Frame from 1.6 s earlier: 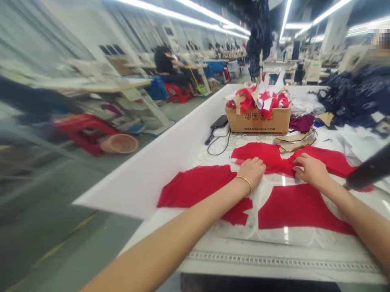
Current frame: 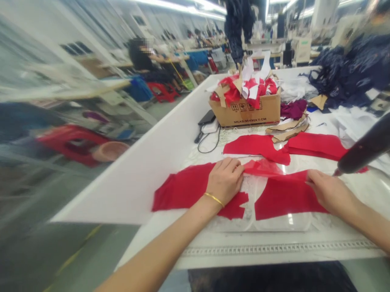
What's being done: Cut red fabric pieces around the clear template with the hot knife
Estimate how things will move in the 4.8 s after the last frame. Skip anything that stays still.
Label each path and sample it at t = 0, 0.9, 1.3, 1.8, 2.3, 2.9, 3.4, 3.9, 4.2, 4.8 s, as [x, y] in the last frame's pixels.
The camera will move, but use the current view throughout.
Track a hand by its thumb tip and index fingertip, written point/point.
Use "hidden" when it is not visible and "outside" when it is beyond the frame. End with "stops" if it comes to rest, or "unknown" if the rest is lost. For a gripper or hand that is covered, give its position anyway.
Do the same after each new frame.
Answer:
black hot knife: [368, 146] [368, 146] [368, 146] [368, 146] [368, 146] [368, 146] [373, 143] outside outside outside
sheer red fabric piece: [263, 169] [292, 190] [295, 192] [293, 192] [285, 191] stops
left hand: [241, 169]/[243, 173] [263, 204]/[267, 206] [268, 205]/[272, 206] [270, 207]/[274, 207] [319, 238]/[318, 216] [326, 239]/[326, 216] [362, 259]/[357, 221] [363, 264]/[358, 225] stops
right hand: [311, 180]/[310, 186] [345, 196]/[342, 191] [352, 201]/[347, 193] [352, 200]/[346, 192] [351, 202]/[346, 190] [360, 189]/[361, 178] [351, 164]/[365, 145] [380, 174]/outside [380, 174]/outside [381, 173]/outside

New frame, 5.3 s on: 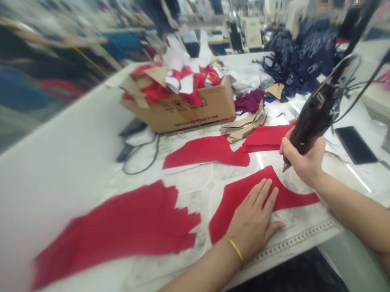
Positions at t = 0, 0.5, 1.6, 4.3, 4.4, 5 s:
black hot knife: [315, 118] [302, 112] [262, 169] hidden [244, 142] [238, 162]
left hand: [285, 224]/[275, 190] [284, 222]/[275, 187] [282, 254]/[259, 212] [277, 250]/[253, 211] [277, 249]/[253, 211] [278, 245]/[254, 213]
right hand: [281, 138]/[290, 127] [266, 131]/[276, 121] [219, 178]/[230, 159] unknown

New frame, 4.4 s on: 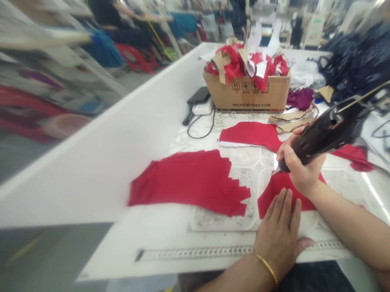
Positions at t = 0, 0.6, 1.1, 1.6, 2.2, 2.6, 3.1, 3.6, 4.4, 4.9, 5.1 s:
black hot knife: [324, 134] [325, 151] [339, 133] [345, 127] [356, 128] [379, 125] [386, 129] [346, 192] [352, 196] [379, 191] [389, 189]
left hand: [315, 244]/[298, 201] [317, 240]/[298, 203] [318, 243]/[297, 199] [315, 240]/[296, 199] [315, 236]/[295, 200] [313, 234]/[298, 200] [311, 234]/[297, 199] [254, 227]/[269, 205] [253, 226]/[270, 207] [257, 223]/[270, 208] [266, 222]/[281, 207]
right hand: [282, 145]/[290, 140] [272, 168]/[285, 149] [291, 146]/[303, 133] [299, 140]/[310, 129] [314, 136]/[319, 132] [331, 132]/[346, 124] [338, 134]/[352, 128] [297, 199]/[311, 177] [314, 194]/[326, 180] [331, 188]/[346, 174] [337, 188]/[356, 174]

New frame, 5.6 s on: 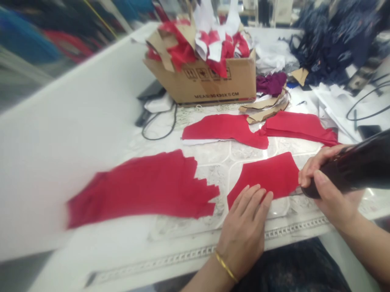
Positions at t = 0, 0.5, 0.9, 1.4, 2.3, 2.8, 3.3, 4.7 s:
black hot knife: [356, 166] [373, 167] [388, 170] outside outside hidden hidden [371, 130]
red fabric piece: [271, 175] [271, 175] [271, 175] [271, 175] [273, 177] [273, 182] [233, 167] [139, 185]
sheer red fabric piece: [271, 175] [271, 175] [271, 175] [271, 175] [273, 177] [273, 182] [236, 165] hidden
left hand: [254, 213]/[271, 195] [279, 209]/[284, 193] [309, 216]/[304, 191] [305, 214]/[299, 191] [247, 196]/[241, 195] [231, 199]/[226, 208] [172, 155]/[171, 146] [241, 151]/[247, 147]
right hand: [307, 170]/[322, 155] [327, 166]/[346, 154] [353, 163]/[371, 149] [351, 166]/[371, 154] [378, 158]/outside unknown

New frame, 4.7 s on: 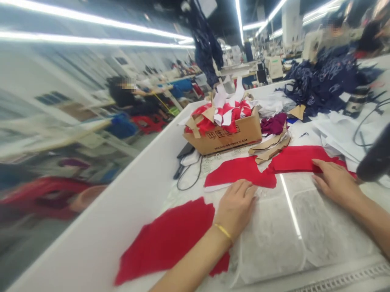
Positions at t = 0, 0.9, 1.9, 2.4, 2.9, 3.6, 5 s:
red fabric piece: [299, 158] [302, 161] [291, 227] [282, 229] stops
left hand: [253, 194]/[257, 189] [279, 177]/[279, 183] [272, 252]/[274, 233] [259, 255]/[262, 235] [266, 196]/[271, 194] [267, 187]/[269, 189] [266, 189]/[267, 188]
right hand: [315, 173]/[312, 161] [307, 184]/[299, 184] [307, 198]/[297, 185] [313, 182]/[308, 172] [308, 181]/[305, 176] [279, 181]/[273, 178] [275, 182]/[272, 186]

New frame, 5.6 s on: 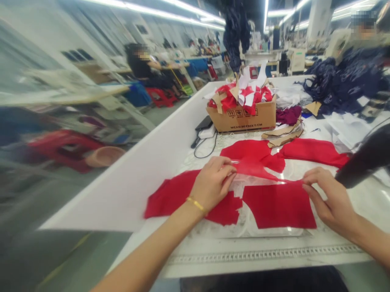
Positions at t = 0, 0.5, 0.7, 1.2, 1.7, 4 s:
sheer red fabric piece: [255, 168] [260, 248] [279, 219] [285, 205] [285, 191] [285, 191]
left hand: [234, 171]/[235, 175] [253, 229]/[248, 232] [256, 203]/[260, 200] [261, 188]/[266, 187] [309, 211]/[310, 195] [309, 226]/[307, 217]
right hand: [308, 182]/[305, 188] [340, 190]/[338, 192] [326, 178]/[325, 181] [324, 172]/[323, 174] unknown

